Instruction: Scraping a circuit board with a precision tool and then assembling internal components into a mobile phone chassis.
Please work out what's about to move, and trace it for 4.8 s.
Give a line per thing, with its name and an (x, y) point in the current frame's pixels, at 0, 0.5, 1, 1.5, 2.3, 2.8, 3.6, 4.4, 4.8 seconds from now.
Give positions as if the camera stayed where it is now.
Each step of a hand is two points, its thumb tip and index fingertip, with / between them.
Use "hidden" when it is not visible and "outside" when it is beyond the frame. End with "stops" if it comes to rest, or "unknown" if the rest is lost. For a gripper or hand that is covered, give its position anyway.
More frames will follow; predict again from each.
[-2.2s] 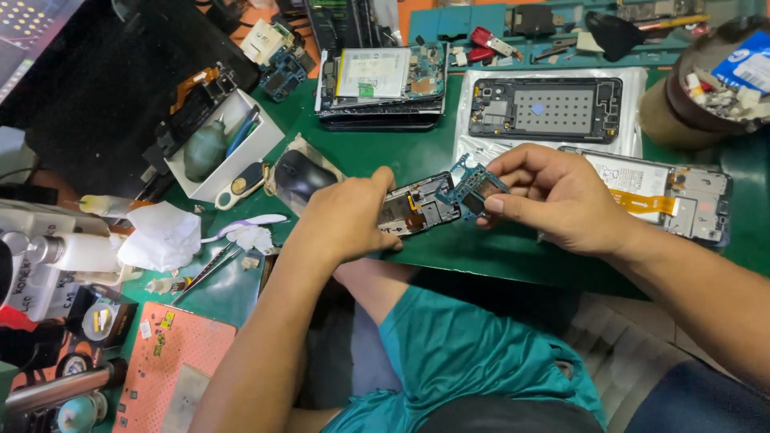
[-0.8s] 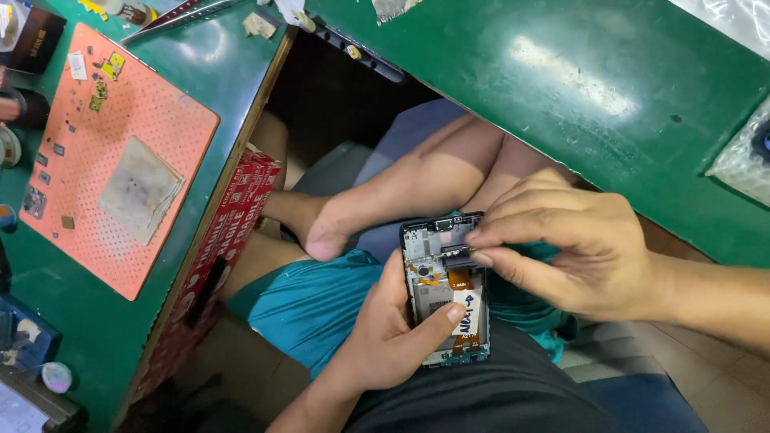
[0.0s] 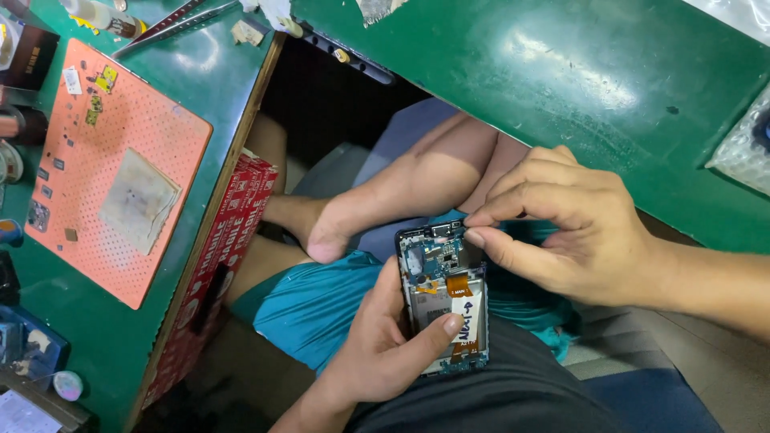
blue circuit board: (438, 256) (439, 257) (443, 259) (443, 267) (447, 289) (448, 292) hidden hidden (453, 292)
left hand: (459, 316)/(449, 258) (460, 314)/(452, 261) (458, 318)/(455, 253) (421, 288)/(405, 319) (423, 311)/(434, 267) (424, 312)/(436, 273) (424, 320)/(439, 282) (432, 320)/(444, 283) (431, 315)/(441, 276)
right hand: (469, 237)/(478, 229) (471, 237)/(479, 235) (467, 269)/(456, 202) (465, 277)/(446, 239) (462, 296)/(456, 278) (461, 300)/(457, 278) (465, 302)/(455, 277) (464, 310)/(459, 282) (459, 305)/(459, 278)

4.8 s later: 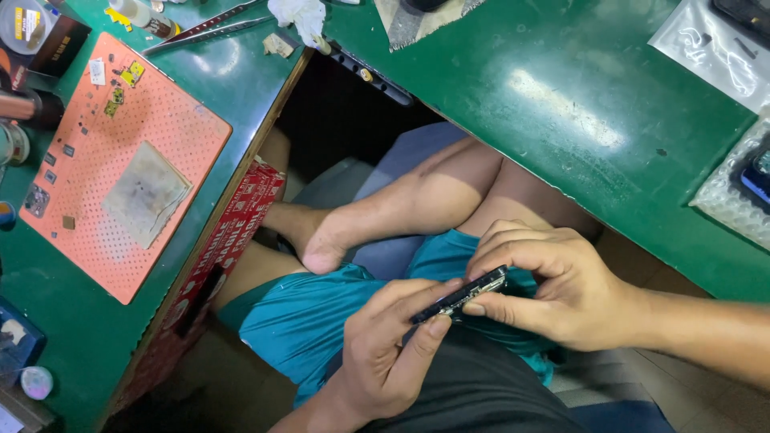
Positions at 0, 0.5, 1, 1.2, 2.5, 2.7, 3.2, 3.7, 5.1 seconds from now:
opened phone chassis: (460, 297) (463, 303) (458, 286) (463, 286) (458, 288) (453, 281) (446, 275) (445, 308) (414, 393)
blue circuit board: (464, 300) (457, 288) (450, 278) (463, 286) (448, 278) (439, 264) (412, 257) (409, 291) hidden
left hand: (442, 320)/(453, 284) (443, 322)/(457, 286) (432, 305)/(442, 299) (445, 312)/(454, 276) (434, 300)/(443, 303) (424, 290)/(432, 276) (420, 309)/(385, 224) (424, 357)/(417, 323) (408, 376)/(413, 357)
right hand: (469, 312)/(470, 287) (471, 312)/(470, 289) (469, 317)/(467, 285) (465, 315)/(470, 279) (469, 294)/(474, 287) (467, 300)/(465, 248) (459, 314)/(443, 220) (476, 372)/(425, 259) (430, 386)/(426, 368)

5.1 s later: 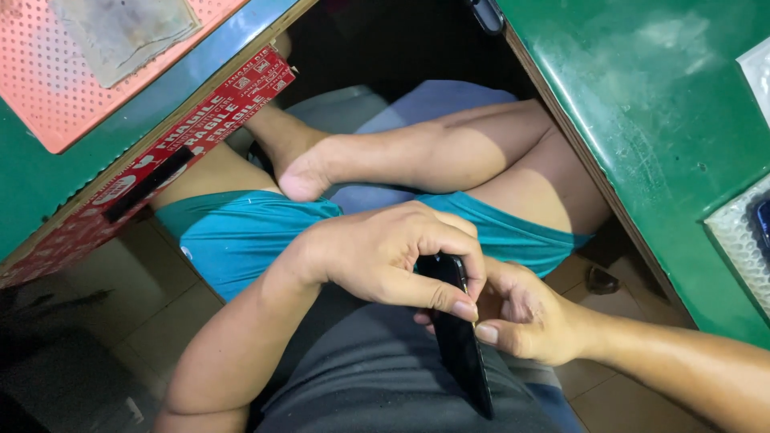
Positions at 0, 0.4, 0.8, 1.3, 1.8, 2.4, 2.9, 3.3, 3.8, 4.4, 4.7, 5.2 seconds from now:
opened phone chassis: (457, 334) (454, 337) (455, 335) (457, 337) (458, 335) (458, 332) (456, 332) (457, 332) (457, 331) (457, 332) (457, 330) (473, 184)
left hand: (471, 314)/(470, 297) (468, 315)/(468, 301) (468, 316)/(467, 300) (471, 318)/(470, 302) (470, 317)/(470, 302) (469, 314)/(470, 300) (469, 313)/(469, 300) (469, 313)/(469, 300) (469, 313)/(469, 301) (469, 313)/(469, 300) (468, 311)/(469, 296) (407, 139)/(414, 138)
right hand: (479, 331)/(458, 315) (474, 331)/(454, 315) (477, 330)/(457, 315) (476, 331)/(453, 317) (477, 328)/(454, 317) (476, 328)/(456, 315) (476, 327)/(455, 316) (476, 327)/(457, 316) (476, 327)/(456, 315) (476, 327)/(457, 316) (477, 324)/(458, 313) (586, 184)/(492, 172)

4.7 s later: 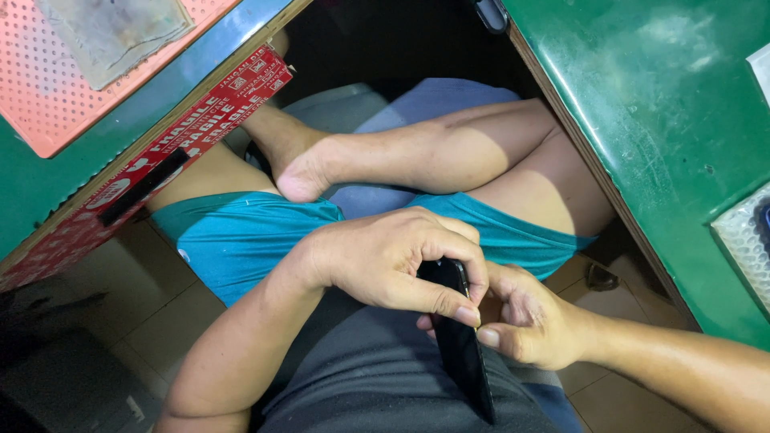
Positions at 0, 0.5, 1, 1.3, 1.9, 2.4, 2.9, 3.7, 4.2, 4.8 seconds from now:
opened phone chassis: (460, 339) (476, 188) (487, 173) (488, 176) (497, 241) (501, 241) (512, 180) outside outside (436, 4)
blue circuit board: hidden hidden hidden hidden (408, 245) (409, 248) hidden hidden hidden outside
left hand: (471, 321)/(472, 305) (408, 142)/(415, 140) (411, 171)/(426, 130) (432, 193)/(428, 132) (418, 223)/(424, 208) (426, 251)/(436, 222) (438, 182)/(437, 155) outside outside outside
right hand: (480, 333)/(460, 320) (595, 191)/(496, 176) (597, 156)/(526, 144) (561, 195)/(519, 159) (551, 271)/(540, 234) (554, 266)/(538, 233) (548, 214)/(543, 163) outside (523, 27)/outside (531, 90)/(516, 61)

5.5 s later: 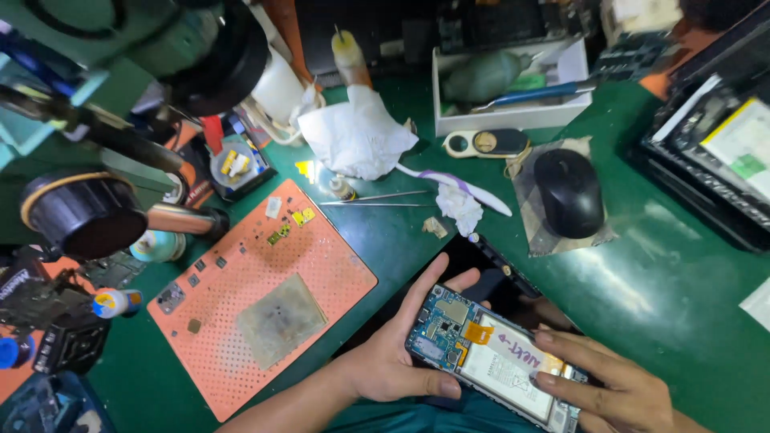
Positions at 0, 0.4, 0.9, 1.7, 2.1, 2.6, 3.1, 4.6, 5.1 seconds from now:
opened phone chassis: (496, 361) (470, 406) outside (194, 393) (192, 407) (198, 402) (215, 387) (224, 380) (226, 379)
blue circuit board: (442, 326) (425, 359) outside (169, 364) (172, 372) (176, 383) (190, 372) (199, 365) (200, 364)
left hand: (454, 390)/(443, 259) outside/(440, 311) outside/(178, 338) (179, 427)/(179, 292) outside/(174, 307) outside/(182, 311) (207, 426)/(191, 300) (216, 417)/(199, 296) (218, 417)/(200, 295)
right hand: (585, 404)/(543, 375) outside/(516, 414) (543, 237)/(576, 170) (546, 226)/(545, 192) (548, 225)/(550, 189) (547, 227)/(561, 177) (557, 222)/(564, 186) (546, 223)/(571, 181) (545, 226)/(547, 190)

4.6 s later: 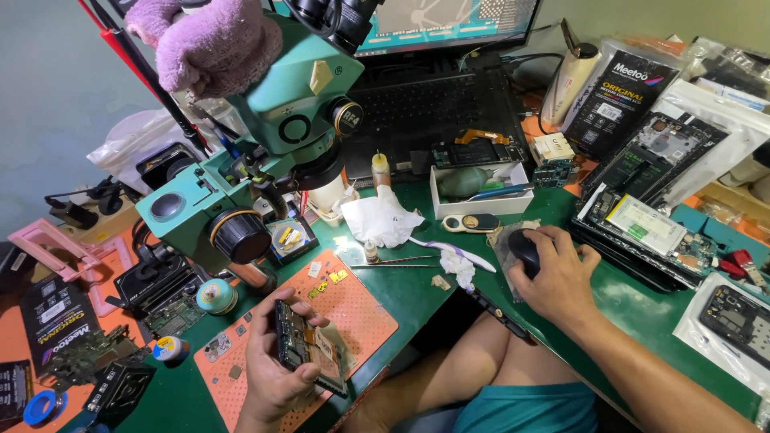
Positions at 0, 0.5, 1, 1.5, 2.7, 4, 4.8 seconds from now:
opened phone chassis: (309, 348) (310, 347) (311, 346) (310, 346) (311, 347) (311, 346) (331, 356)
blue circuit board: (294, 334) (295, 334) (295, 334) (294, 334) (294, 335) (295, 335) (338, 352)
black computer mouse: (527, 254) (525, 254) (529, 252) (523, 252) (524, 253) (528, 255) (499, 275)
left hand: (311, 363)/(291, 293) (312, 362)/(292, 293) (311, 363)/(292, 293) (311, 362)/(292, 293) (312, 363)/(292, 293) (313, 367)/(295, 294) (356, 395)/(318, 309)
right hand: (517, 263)/(528, 234) (517, 264)/(514, 239) (519, 263)/(520, 235) (514, 264)/(512, 241) (516, 262)/(513, 240) (520, 265)/(528, 237) (386, 339)/(365, 315)

